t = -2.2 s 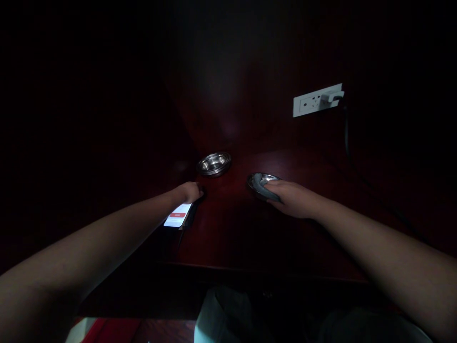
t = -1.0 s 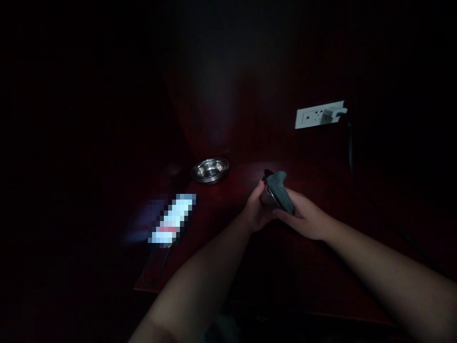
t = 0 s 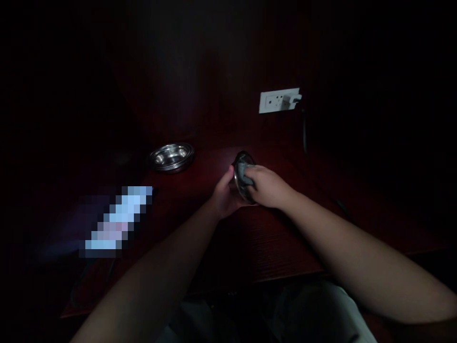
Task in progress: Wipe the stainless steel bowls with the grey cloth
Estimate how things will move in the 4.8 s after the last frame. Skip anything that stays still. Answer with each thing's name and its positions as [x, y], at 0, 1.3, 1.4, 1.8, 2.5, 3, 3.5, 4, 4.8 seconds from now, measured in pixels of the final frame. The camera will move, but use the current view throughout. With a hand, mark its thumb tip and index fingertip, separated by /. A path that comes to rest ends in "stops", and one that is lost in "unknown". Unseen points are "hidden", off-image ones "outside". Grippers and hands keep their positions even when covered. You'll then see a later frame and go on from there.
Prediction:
grey cloth: [246, 174] [243, 172] [243, 172] [240, 179] [241, 176] [243, 177] [240, 178] [240, 181] [246, 173]
left hand: [231, 165]/[255, 176] [227, 166]/[251, 170] [227, 165]/[250, 170] [229, 167]/[248, 171] [237, 168]/[248, 170] [233, 164]/[247, 166] [229, 165]/[241, 167] [228, 166]/[234, 169] [234, 169]/[254, 178]
right hand: [250, 186]/[243, 185] [241, 186]/[240, 178] [240, 186]/[240, 179] [239, 192]/[241, 191] [243, 185]/[235, 176] [241, 188]/[240, 183] [241, 188]/[238, 186] [240, 189]/[238, 188] [238, 184]/[237, 175]

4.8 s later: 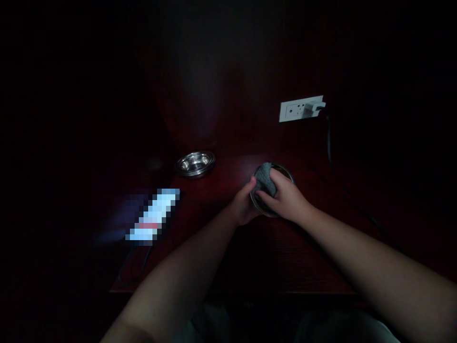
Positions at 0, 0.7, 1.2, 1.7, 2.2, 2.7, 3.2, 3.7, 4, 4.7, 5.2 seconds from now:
grey cloth: [266, 180] [267, 181] [264, 185] [262, 185] [261, 179] [262, 179] [266, 185] [265, 193] [263, 190] [264, 180] [266, 193]
left hand: [254, 176]/[274, 185] [267, 190]/[263, 176] [267, 186]/[264, 175] [264, 182]/[268, 177] [263, 179]/[269, 180] [264, 182]/[268, 182] [263, 181]/[268, 179] [263, 182]/[267, 181] [261, 180]/[272, 183] [263, 180]/[268, 180] [264, 178]/[268, 177]
right hand: [258, 191]/[257, 182] [268, 185]/[264, 184] [261, 198]/[261, 195] [259, 198]/[256, 191] [260, 194]/[258, 182] [263, 191]/[260, 185] [263, 196]/[260, 191] [262, 203]/[257, 203] [260, 202]/[253, 194] [266, 191]/[258, 184] [270, 198]/[260, 196]

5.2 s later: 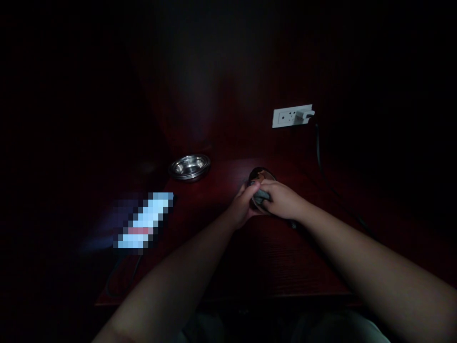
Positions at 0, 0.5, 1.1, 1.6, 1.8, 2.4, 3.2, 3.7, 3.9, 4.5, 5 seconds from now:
small stainless steel bowl: [263, 190] [265, 192] [267, 195] [265, 196] [265, 195] [262, 191] [264, 190] [260, 190] [251, 184] [255, 184] [256, 186]
grey cloth: [261, 196] [262, 199] [265, 197] [266, 189] [268, 187] [261, 185] [262, 189] [276, 173] [308, 148] [258, 180] [258, 187]
left hand: [258, 182]/[262, 181] [261, 185]/[263, 183] [254, 182]/[266, 182] [253, 181]/[271, 186] [255, 182]/[265, 181] [254, 180]/[259, 178] [256, 181]/[259, 178] [249, 177]/[256, 176] [241, 175]/[246, 174] [244, 177]/[259, 180] [247, 178]/[257, 180]
right hand: [264, 201]/[255, 199] [265, 209]/[261, 209] [255, 202]/[258, 197] [258, 186]/[259, 184] [260, 183]/[262, 183] [255, 197]/[254, 190] [255, 195]/[257, 196] [283, 162]/[282, 162] [293, 159]/[292, 147] [251, 200]/[241, 186] [262, 202]/[251, 200]

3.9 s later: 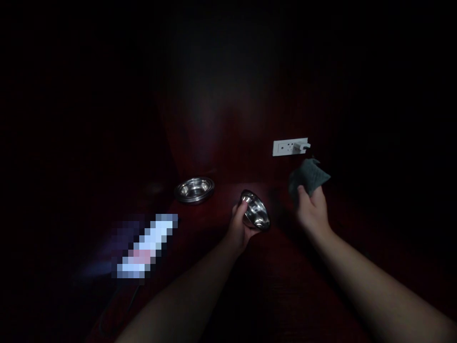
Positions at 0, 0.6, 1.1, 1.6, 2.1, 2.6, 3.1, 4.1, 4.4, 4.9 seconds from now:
small stainless steel bowl: [255, 211] [259, 210] [260, 213] [261, 217] [263, 215] stops
grey cloth: [308, 179] [262, 207] [262, 214] [263, 216] [266, 209] [266, 220] [262, 216] [265, 224] [266, 219] [267, 210]
left hand: [245, 201]/[250, 199] [248, 203]/[262, 207] [251, 204]/[261, 206] [249, 202]/[268, 210] [255, 205]/[265, 206] [257, 207]/[262, 207] [250, 203]/[268, 212] [256, 207]/[263, 207] [252, 204]/[269, 210] [253, 203]/[268, 208]
right hand: [294, 188]/[293, 177] [255, 227]/[245, 212] [266, 230]/[255, 226] [261, 220]/[253, 209] [265, 225]/[254, 214] [267, 234]/[265, 237] [260, 227]/[258, 227] [259, 231]/[257, 232] [258, 225]/[254, 215] [260, 219]/[255, 208]

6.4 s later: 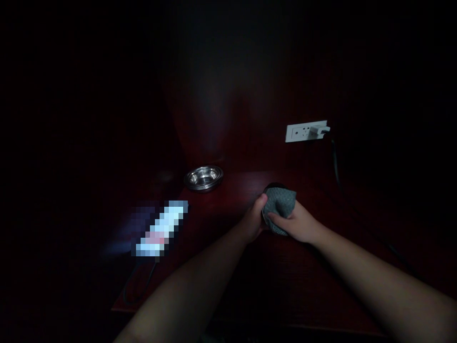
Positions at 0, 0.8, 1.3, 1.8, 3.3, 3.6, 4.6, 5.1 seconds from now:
left hand: [265, 193]/[281, 200] [270, 198]/[273, 194] [272, 199]/[274, 195] [271, 200]/[279, 197] [268, 207]/[280, 207] [269, 207]/[281, 207] [270, 205]/[281, 206] [271, 202]/[283, 205]
right hand: [267, 214]/[266, 208] [279, 206]/[277, 202] [272, 215]/[277, 218] [268, 218]/[268, 219] [269, 210]/[269, 203] [268, 211]/[269, 202] stops

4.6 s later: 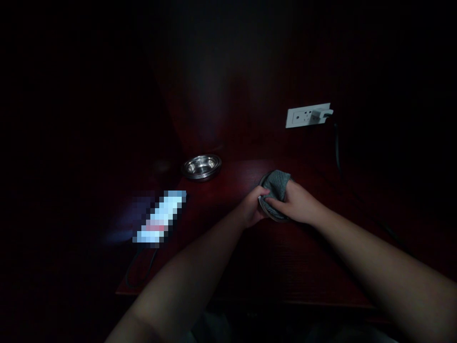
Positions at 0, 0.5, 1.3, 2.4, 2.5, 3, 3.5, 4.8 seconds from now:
small stainless steel bowl: [274, 197] [275, 197] [277, 197] [277, 197] [279, 197] [280, 198] [276, 197] [272, 186]
left hand: [269, 192]/[281, 192] [270, 188]/[282, 192] [270, 187]/[281, 191] [270, 187]/[281, 190] [270, 187]/[281, 190] [271, 187]/[282, 189] [269, 185]/[280, 190] [258, 178]/[265, 178]
right hand: [267, 198]/[268, 188] [267, 198]/[267, 186] [268, 200]/[266, 186] [269, 203]/[264, 192] [269, 204]/[265, 193] [269, 205]/[262, 199] [278, 191]/[271, 187] [270, 203]/[267, 202]

